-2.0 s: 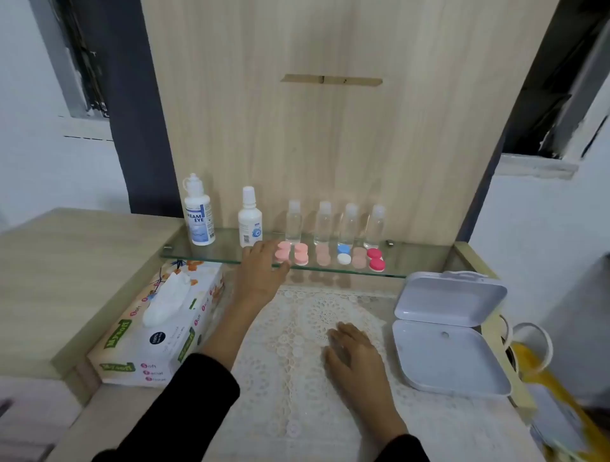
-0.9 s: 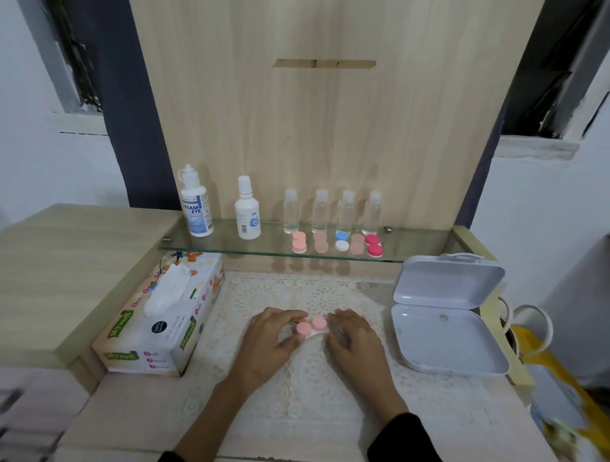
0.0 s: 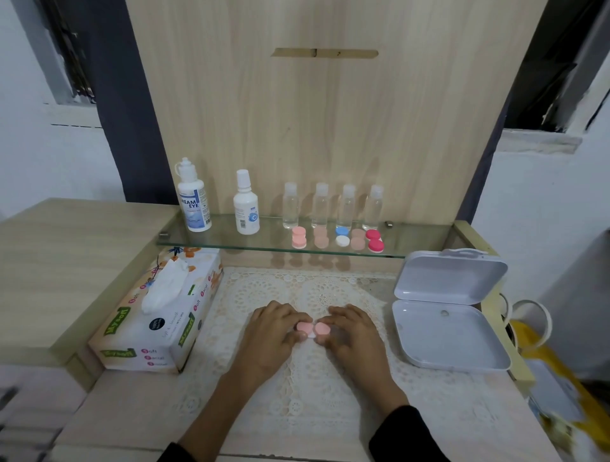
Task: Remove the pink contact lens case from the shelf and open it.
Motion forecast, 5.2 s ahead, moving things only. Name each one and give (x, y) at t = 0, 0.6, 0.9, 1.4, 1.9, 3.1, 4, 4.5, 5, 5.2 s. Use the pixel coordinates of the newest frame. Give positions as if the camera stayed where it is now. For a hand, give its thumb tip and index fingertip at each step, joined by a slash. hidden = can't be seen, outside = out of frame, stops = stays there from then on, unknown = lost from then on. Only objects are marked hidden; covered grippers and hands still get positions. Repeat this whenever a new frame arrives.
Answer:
pink lens case cap: (305, 328) (304, 328) (304, 327) (301, 322) (293, 301) stops
pink lens case cap: (322, 329) (322, 329) (322, 329) (322, 328) (322, 329) (321, 329) (321, 327) (324, 303) stops
left hand: (306, 329)/(312, 314) (316, 335)/(308, 312) (312, 332)/(306, 319) (309, 324)/(301, 319) (296, 305)/(292, 284) (310, 330)/(311, 317) (310, 330)/(311, 316) (310, 331)/(309, 317) (310, 330)/(309, 316) (308, 331)/(304, 312)
right hand: (317, 334)/(318, 319) (314, 336)/(318, 319) (315, 335)/(316, 317) (316, 336)/(317, 318) (318, 336)/(318, 317) (327, 340)/(313, 325) (316, 336)/(320, 322) (324, 306)/(321, 296) (313, 335)/(318, 313) (314, 336)/(316, 320)

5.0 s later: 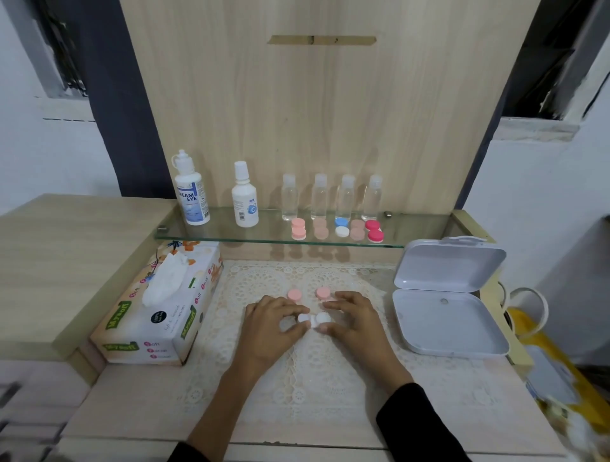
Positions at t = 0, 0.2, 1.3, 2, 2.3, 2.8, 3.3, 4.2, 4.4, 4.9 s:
white contact lens case base: (314, 319) (313, 319) (371, 292) (429, 305) (427, 307) (367, 303) (314, 324) stops
left hand: (312, 320)/(311, 307) (309, 321)/(306, 303) (304, 323)/(289, 297) (304, 324)/(290, 299) (305, 324)/(291, 300) (302, 323)/(290, 299) (300, 332)/(301, 309) (248, 286)/(257, 272) (183, 258)/(189, 245) (171, 271)/(173, 270)
right hand: (314, 325)/(319, 304) (316, 326)/(317, 310) (374, 303)/(381, 293) (440, 321)/(439, 302) (440, 321)/(440, 305) (372, 311)/(376, 299) (319, 329)/(321, 317) (323, 331)/(320, 317) (321, 332)/(324, 311) (343, 326)/(338, 313)

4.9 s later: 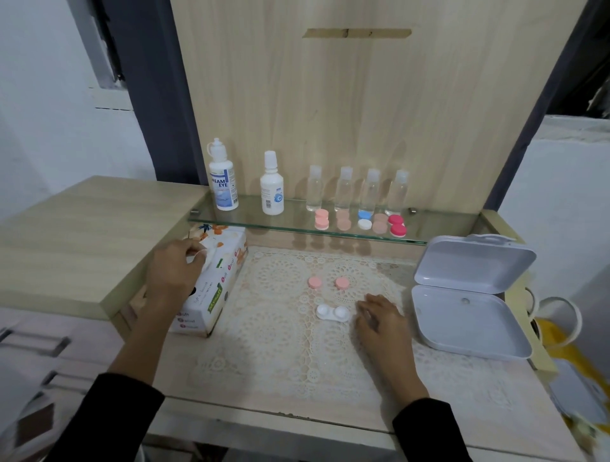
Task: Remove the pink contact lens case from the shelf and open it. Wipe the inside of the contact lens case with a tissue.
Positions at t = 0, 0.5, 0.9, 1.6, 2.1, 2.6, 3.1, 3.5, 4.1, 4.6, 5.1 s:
white tissue: (194, 255) (198, 246) (213, 230) (314, 292) (335, 299) (334, 299) (329, 296) (330, 297) (334, 300) (331, 303) (313, 291)
left hand: (201, 251)/(203, 250) (178, 214)/(179, 213) (184, 199)/(187, 195) (302, 299)/(315, 277) (324, 309)/(325, 307) (322, 319)/(320, 315) (320, 323)/(324, 311) (325, 310)/(323, 304) (321, 307)/(322, 306) (319, 319)/(321, 313) (306, 295)/(308, 283)
right hand: (359, 316)/(355, 303) (360, 317)/(358, 303) (360, 318)/(357, 303) (345, 320)/(342, 306) (345, 319)/(341, 307) (346, 319)/(341, 306) (343, 319)/(341, 306) (341, 314)/(339, 303) (339, 316)/(339, 307) stops

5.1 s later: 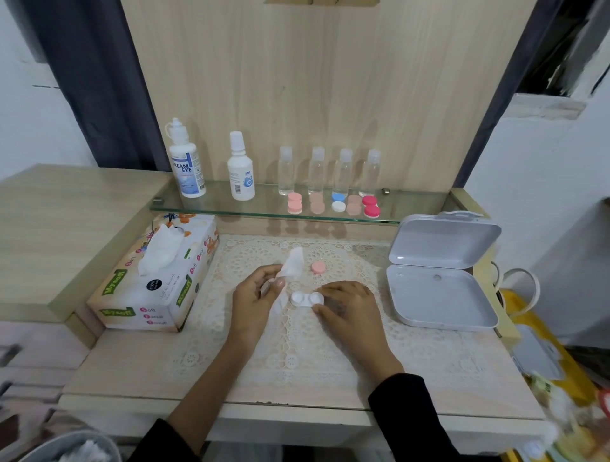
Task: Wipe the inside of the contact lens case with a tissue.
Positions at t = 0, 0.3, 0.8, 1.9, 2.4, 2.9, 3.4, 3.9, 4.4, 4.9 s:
white tissue: (285, 277) (299, 296) (320, 296) (324, 300) (326, 297) (330, 297) (322, 302) (315, 296) (316, 303) (320, 312)
left hand: (282, 282)/(283, 269) (301, 288)/(292, 271) (292, 290)/(294, 274) (306, 307)/(307, 289) stops
right hand: (316, 302)/(315, 292) (313, 295)/(320, 268) (330, 289)/(331, 281) (315, 301)/(318, 295) (315, 299)/(321, 292) (323, 295)/(321, 290) (322, 299)/(312, 282) (311, 294)/(302, 286) (310, 299)/(311, 301) (311, 312)/(317, 314)

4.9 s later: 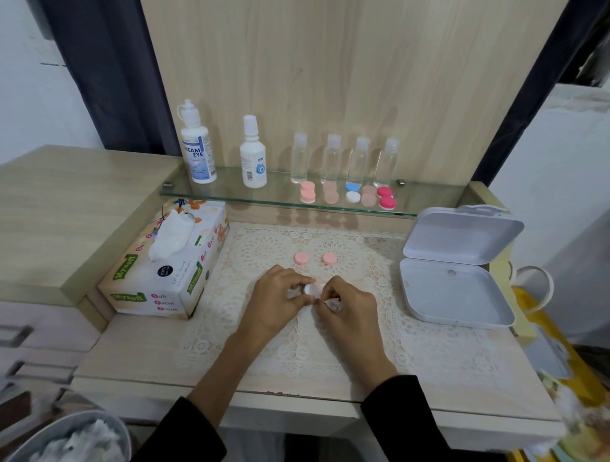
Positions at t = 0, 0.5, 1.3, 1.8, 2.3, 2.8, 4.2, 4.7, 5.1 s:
white tissue: (332, 304) (349, 300) (336, 290) (334, 287) (336, 286) (349, 295) (355, 290) (344, 290) (331, 286)
left hand: (317, 297)/(315, 278) (317, 298)/(316, 278) (320, 298)/(318, 277) (318, 298)/(317, 278) (317, 299)/(317, 278) (318, 298)/(317, 277) (315, 285)/(314, 281) (317, 287)/(319, 269) (321, 299)/(320, 278)
right hand: (323, 304)/(330, 307) (335, 301)/(345, 301) (334, 290)/(330, 281) (336, 287)/(332, 276) (340, 294)/(332, 283) (346, 299)/(340, 294) (343, 286)/(342, 279) (335, 289)/(328, 282) (336, 281)/(327, 277)

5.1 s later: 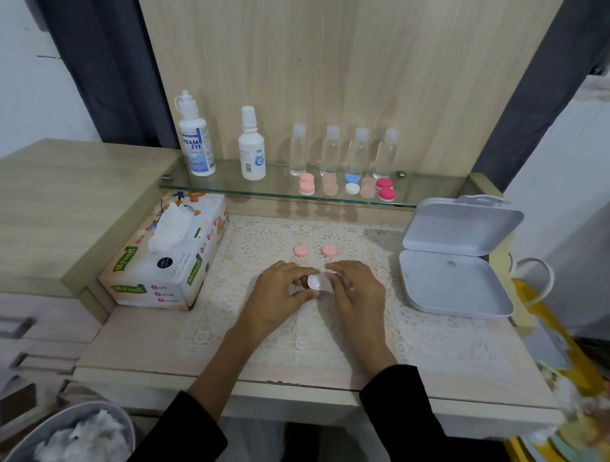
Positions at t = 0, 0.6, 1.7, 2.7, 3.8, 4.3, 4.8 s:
white tissue: (331, 277) (318, 286) (337, 279) (330, 283) (346, 280) (337, 278) (343, 294)
left hand: (321, 290)/(319, 270) (318, 290)/(321, 273) (321, 292)/(320, 272) (320, 292)/(321, 273) (317, 291)/(316, 268) (317, 282)/(310, 262) (313, 285)/(311, 260)
right hand: (335, 272)/(327, 268) (321, 288)/(308, 282) (337, 279)/(331, 277) (326, 281)/(322, 282) (346, 277)/(342, 277) (338, 273)/(333, 272) (345, 272)/(338, 270)

